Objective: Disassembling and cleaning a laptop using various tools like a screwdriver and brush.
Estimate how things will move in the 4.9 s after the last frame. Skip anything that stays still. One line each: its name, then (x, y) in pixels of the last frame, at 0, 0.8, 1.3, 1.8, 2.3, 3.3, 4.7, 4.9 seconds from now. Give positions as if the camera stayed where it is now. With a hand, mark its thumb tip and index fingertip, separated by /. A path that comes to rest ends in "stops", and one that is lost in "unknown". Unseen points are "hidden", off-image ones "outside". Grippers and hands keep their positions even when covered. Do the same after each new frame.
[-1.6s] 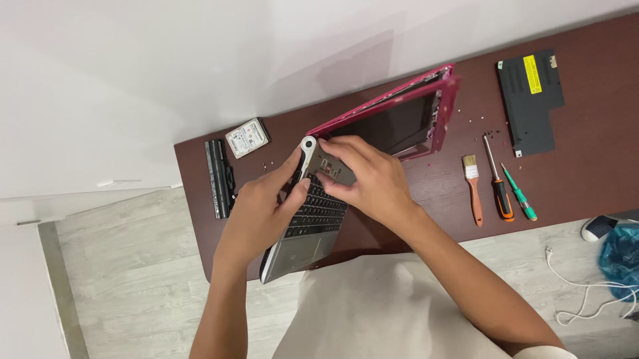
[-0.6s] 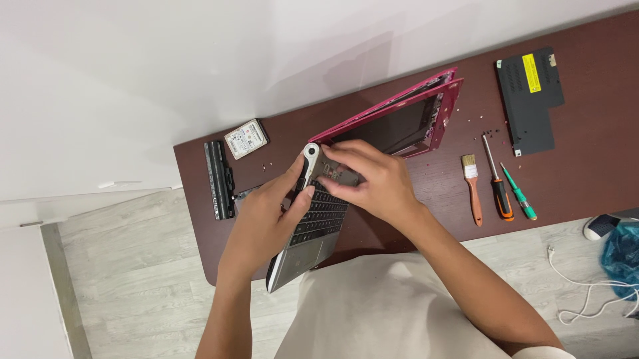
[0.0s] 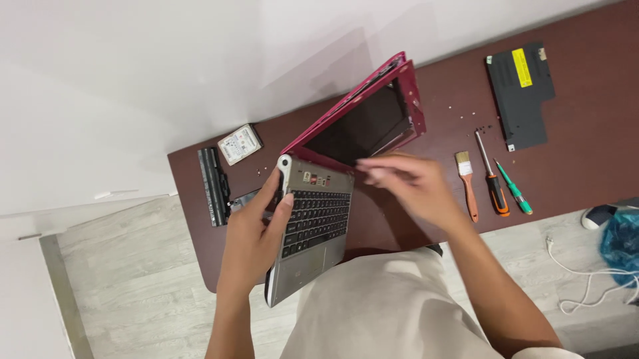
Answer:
pink and silver VAIO laptop: (327, 172) (336, 181) (343, 187) (340, 186) (323, 184) (296, 188) (289, 191) (289, 190)
green screwdriver: (514, 189) (528, 181) (454, 211) (396, 227) (355, 224) (362, 211) (383, 206) (386, 205)
left hand: (285, 205)/(276, 174) (327, 224)/(311, 183) (346, 231)/(328, 184) (343, 233)/(324, 183) (302, 233)/(297, 187) (248, 229)/(238, 187) (232, 216)/(220, 191) (238, 218)/(224, 190)
right hand: (374, 172)/(363, 162) (525, 183)/(530, 183) (459, 223)/(458, 206) (410, 236)/(402, 222) (365, 234)/(356, 219) (362, 221)/(357, 208) (381, 215)/(375, 202) (384, 214)/(379, 200)

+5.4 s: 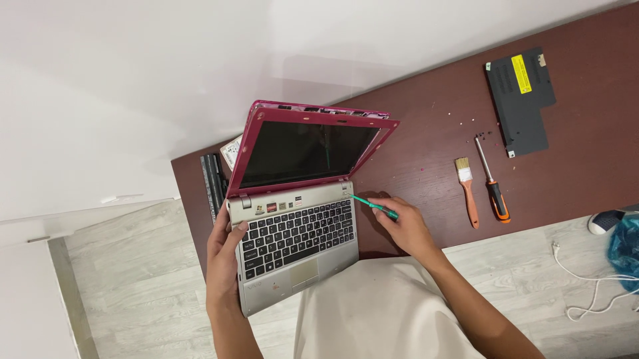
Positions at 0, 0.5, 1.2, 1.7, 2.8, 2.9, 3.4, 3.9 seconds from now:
pink and silver VAIO laptop: (295, 196) (308, 194) (332, 189) (343, 186) (365, 193) (362, 189) (367, 188) (372, 192)
green screwdriver: (376, 206) (383, 217) (443, 198) (385, 202) (486, 191) (472, 187) (461, 181) (477, 169)
left hand: (247, 225)/(230, 194) (287, 230)/(266, 192) (350, 215)/(319, 174) (321, 205)/(331, 174) (311, 212)/(297, 190) (311, 210)/(296, 189) (326, 213)/(310, 204) (338, 229)/(322, 219)
right hand: (375, 213)/(370, 201) (385, 224)/(381, 213) (441, 200)/(432, 197) (347, 251)/(375, 237) (466, 219)/(491, 221) (455, 208)/(477, 214) (449, 191)/(461, 196) (476, 177)/(477, 182)

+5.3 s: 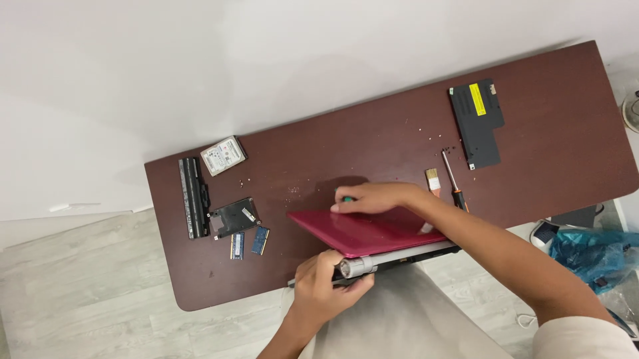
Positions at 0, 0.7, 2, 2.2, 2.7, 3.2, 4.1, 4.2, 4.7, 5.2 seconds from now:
pink and silver VAIO laptop: (377, 239) (339, 220) (348, 223) (351, 224) (349, 232) (328, 230) (340, 239) stops
green screwdriver: (347, 199) (411, 208) (399, 246) (399, 268) (417, 254) (382, 271) (378, 279) (383, 290) (378, 293) (399, 290)
left hand: (365, 265)/(341, 261) (336, 261)/(313, 254) (345, 262)/(325, 252) (344, 262)/(325, 251) (352, 270)/(336, 257) (340, 269)/(325, 267) (336, 282)/(329, 277) (338, 282)/(330, 275) (332, 275)/(326, 272) (340, 283)/(334, 273)
right hand: (333, 210)/(341, 213) (426, 206)/(395, 206) (396, 248)/(384, 243) (391, 289)/(379, 265) (418, 272)/(398, 251) (427, 280)/(389, 260) (415, 266)/(389, 268) (430, 314)/(390, 281) (415, 326)/(385, 288) (404, 297)/(377, 289)

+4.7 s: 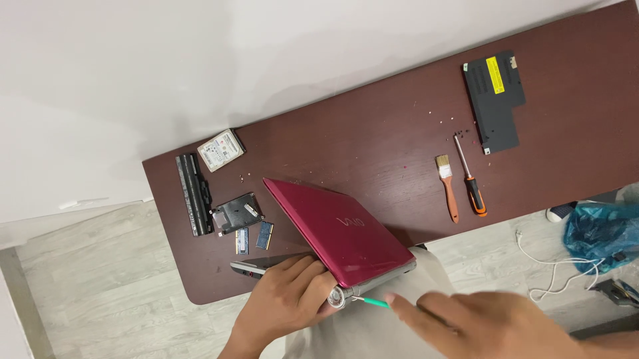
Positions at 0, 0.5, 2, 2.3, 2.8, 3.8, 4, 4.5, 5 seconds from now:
pink and silver VAIO laptop: (341, 240) (346, 242) (336, 243) (336, 243) (338, 249) (336, 242) (330, 238) (322, 232) (313, 236)
green screwdriver: (384, 304) (407, 302) (400, 325) (399, 326) (413, 319) (382, 299) (375, 305) (359, 298) (362, 300)
left hand: (336, 284)/(329, 281) (345, 291)/(338, 282) (362, 307)/(347, 290) (361, 301)/(341, 292) (357, 319)/(337, 304) (356, 313)/(338, 289) (344, 304)/(328, 280) (330, 293)/(318, 267) (326, 299)/(313, 268)
right hand: (425, 339)/(392, 299) (413, 311)/(384, 299) (417, 355)/(393, 311) (420, 351)/(392, 309) (438, 329)/(411, 307) (411, 302)/(375, 289) (415, 318)/(372, 293) (388, 314)/(363, 289) (390, 317)/(364, 293)

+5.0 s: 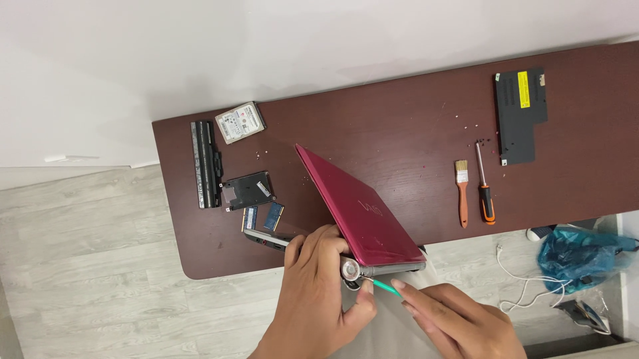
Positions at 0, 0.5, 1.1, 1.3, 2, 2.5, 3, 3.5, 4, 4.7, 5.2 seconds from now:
pink and silver VAIO laptop: (357, 220) (359, 222) (362, 217) (363, 216) (355, 206) (360, 210) (363, 210) (354, 202) (366, 192) (361, 190) (365, 184)
green screwdriver: (393, 290) (401, 289) (389, 280) (389, 276) (397, 254) (390, 236) (385, 233) (361, 241) (364, 217) (485, 199) (468, 193)
left hand: (366, 285)/(357, 253) (369, 285)/(358, 254) (338, 269)/(323, 251) (341, 267)/(326, 249) (340, 248)/(329, 235) (336, 245)/(328, 231) (337, 243)/(329, 231) (305, 214)/(302, 211) (289, 193)/(292, 194) (285, 197)/(288, 195) (285, 185)/(290, 183)
right hand: (419, 310)/(399, 283) (420, 306)/(401, 279) (406, 294)/(384, 271) (404, 285)/(382, 267) (403, 265)/(376, 249) (394, 243)/(368, 239) (390, 237)/(367, 239) (377, 262)/(363, 233) (371, 225)/(356, 212) (450, 216)/(472, 207) (432, 207)/(455, 210)

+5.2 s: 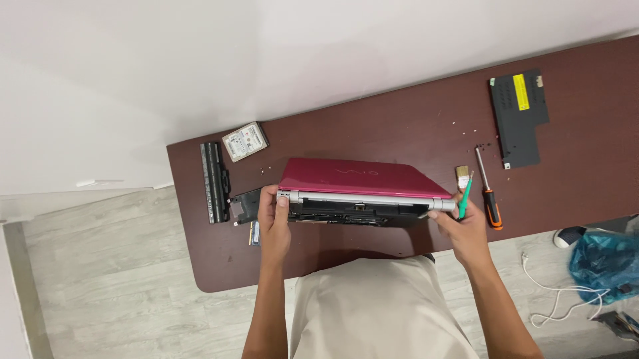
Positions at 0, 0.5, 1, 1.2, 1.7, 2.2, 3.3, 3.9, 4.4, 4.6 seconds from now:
pink and silver VAIO laptop: (359, 192) (366, 183) (366, 183) (366, 184) (367, 185) (364, 184) (371, 182) (372, 182) (364, 185) (353, 186)
green screwdriver: (465, 196) (465, 175) (467, 172) (465, 173) (466, 173) (452, 173) (397, 190) (394, 189) (462, 195) (441, 205)
left hand: (281, 196)/(286, 195) (285, 193)/(289, 188) (301, 201)/(290, 167) (298, 196)/(299, 175) (297, 192)/(300, 178) (317, 214)/(304, 171) (363, 186)/(367, 174) (365, 184)/(369, 174) (370, 187)/(381, 176) (347, 191)/(358, 181)
right hand: (431, 213)/(453, 215) (433, 196)/(451, 188) (444, 199)/(450, 170) (440, 195)/(438, 171) (441, 193)/(443, 172) (428, 200)/(435, 165) (404, 187)/(400, 178) (403, 190)/(396, 177) (457, 197)/(458, 194) (437, 211)/(441, 202)

